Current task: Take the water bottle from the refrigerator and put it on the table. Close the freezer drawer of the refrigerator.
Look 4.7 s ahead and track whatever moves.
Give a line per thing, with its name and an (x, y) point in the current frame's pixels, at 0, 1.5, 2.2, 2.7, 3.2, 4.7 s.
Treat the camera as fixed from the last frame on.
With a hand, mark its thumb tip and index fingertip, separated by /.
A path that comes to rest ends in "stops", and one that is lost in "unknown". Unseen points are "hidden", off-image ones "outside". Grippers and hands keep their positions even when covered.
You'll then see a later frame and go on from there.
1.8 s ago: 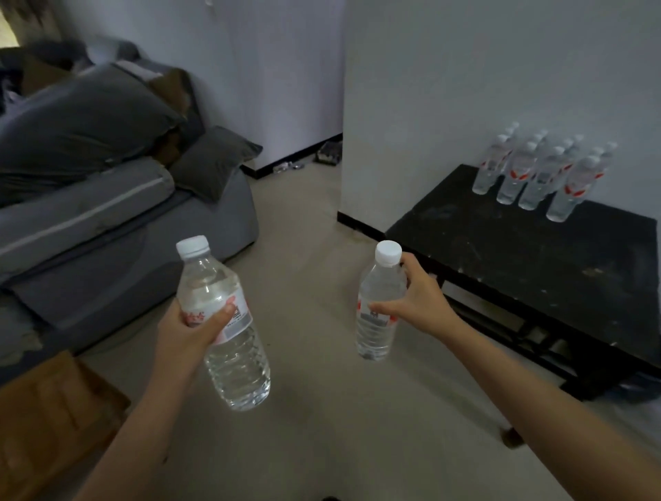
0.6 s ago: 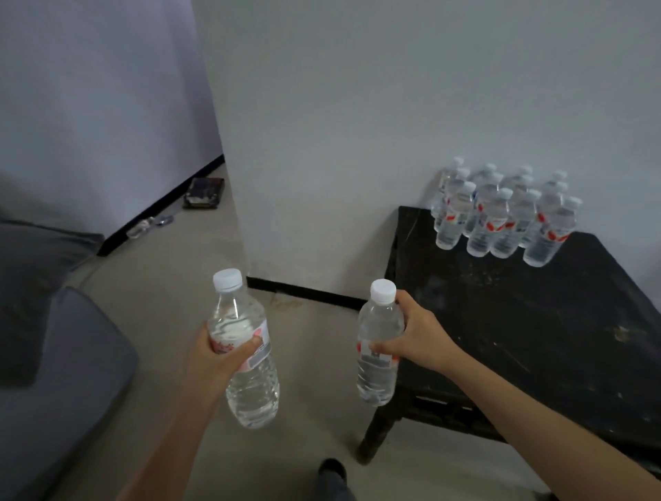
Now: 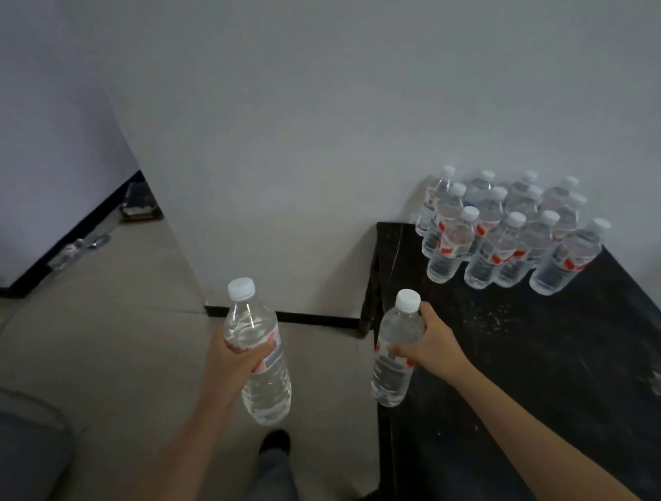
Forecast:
clear water bottle with red label: (258, 353) (463, 274) (465, 273) (467, 269) (465, 271) hidden
clear water bottle with red label: (397, 349) (524, 317) (511, 273) (511, 273) (508, 276) hidden
left hand: (279, 342)/(258, 325) (469, 295)/(472, 260) (469, 294)/(470, 260) (475, 289)/(472, 254) (444, 287)/(444, 286) (343, 486)/outside
right hand: (390, 348)/(402, 307) (510, 310)/(549, 301) (497, 271)/(529, 257) (495, 270)/(530, 256) (521, 326)/(567, 319) unknown

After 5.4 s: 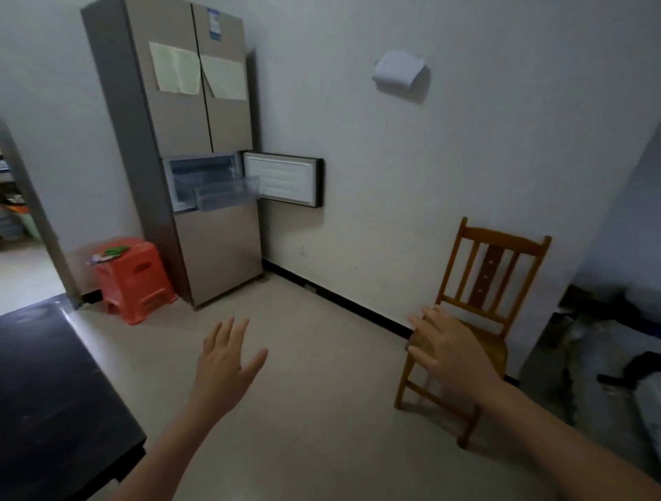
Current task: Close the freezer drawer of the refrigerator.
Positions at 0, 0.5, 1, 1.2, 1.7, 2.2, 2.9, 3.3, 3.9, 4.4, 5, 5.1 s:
left hand: (266, 349)/(244, 318) (294, 281)/(276, 267) (340, 242)/(326, 229) (342, 238)/(327, 227) (308, 226)/(294, 219) (301, 211)/(290, 205) (287, 194)/(271, 198) (254, 193)/(243, 191) (234, 193)/(221, 188) (222, 204)/(210, 188) stops
right hand: (406, 343)/(406, 306) (391, 284)/(392, 273) (410, 237)/(408, 231) (404, 234)/(398, 226) (365, 212)/(362, 213) (348, 201)/(347, 205) (314, 190)/(311, 198) (287, 178)/(280, 181) (259, 187)/(256, 185) (251, 193)/(243, 182) (248, 194)/(240, 183) (248, 197)/(239, 183)

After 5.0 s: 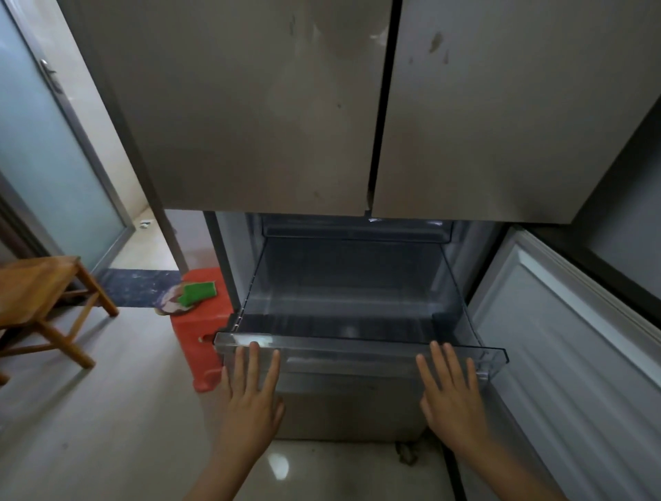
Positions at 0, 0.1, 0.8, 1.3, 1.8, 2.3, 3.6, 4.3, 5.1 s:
clear plastic freezer drawer: (356, 336) (355, 325) (356, 282) (353, 270) (351, 265) (334, 260) (334, 260) (334, 260) hidden
freezer compartment door: (578, 377) (578, 377) (578, 377) (578, 377) (578, 377) (578, 377) (512, 464) (378, 351) (371, 304)
left hand: (284, 420)/(276, 343) (286, 409)/(278, 329) (304, 309)/(289, 262) (302, 294)/(296, 250) (309, 286)/(295, 243) (369, 316)/(358, 271) outside (233, 447)/(244, 380) (249, 298)/(220, 241)
right hand: (427, 392)/(418, 349) (428, 391)/(418, 336) (417, 338)/(408, 282) (405, 273)/(402, 244) (409, 272)/(402, 242) (503, 362)/(506, 304) outside (281, 343)/(267, 297) (332, 308)/(334, 263)

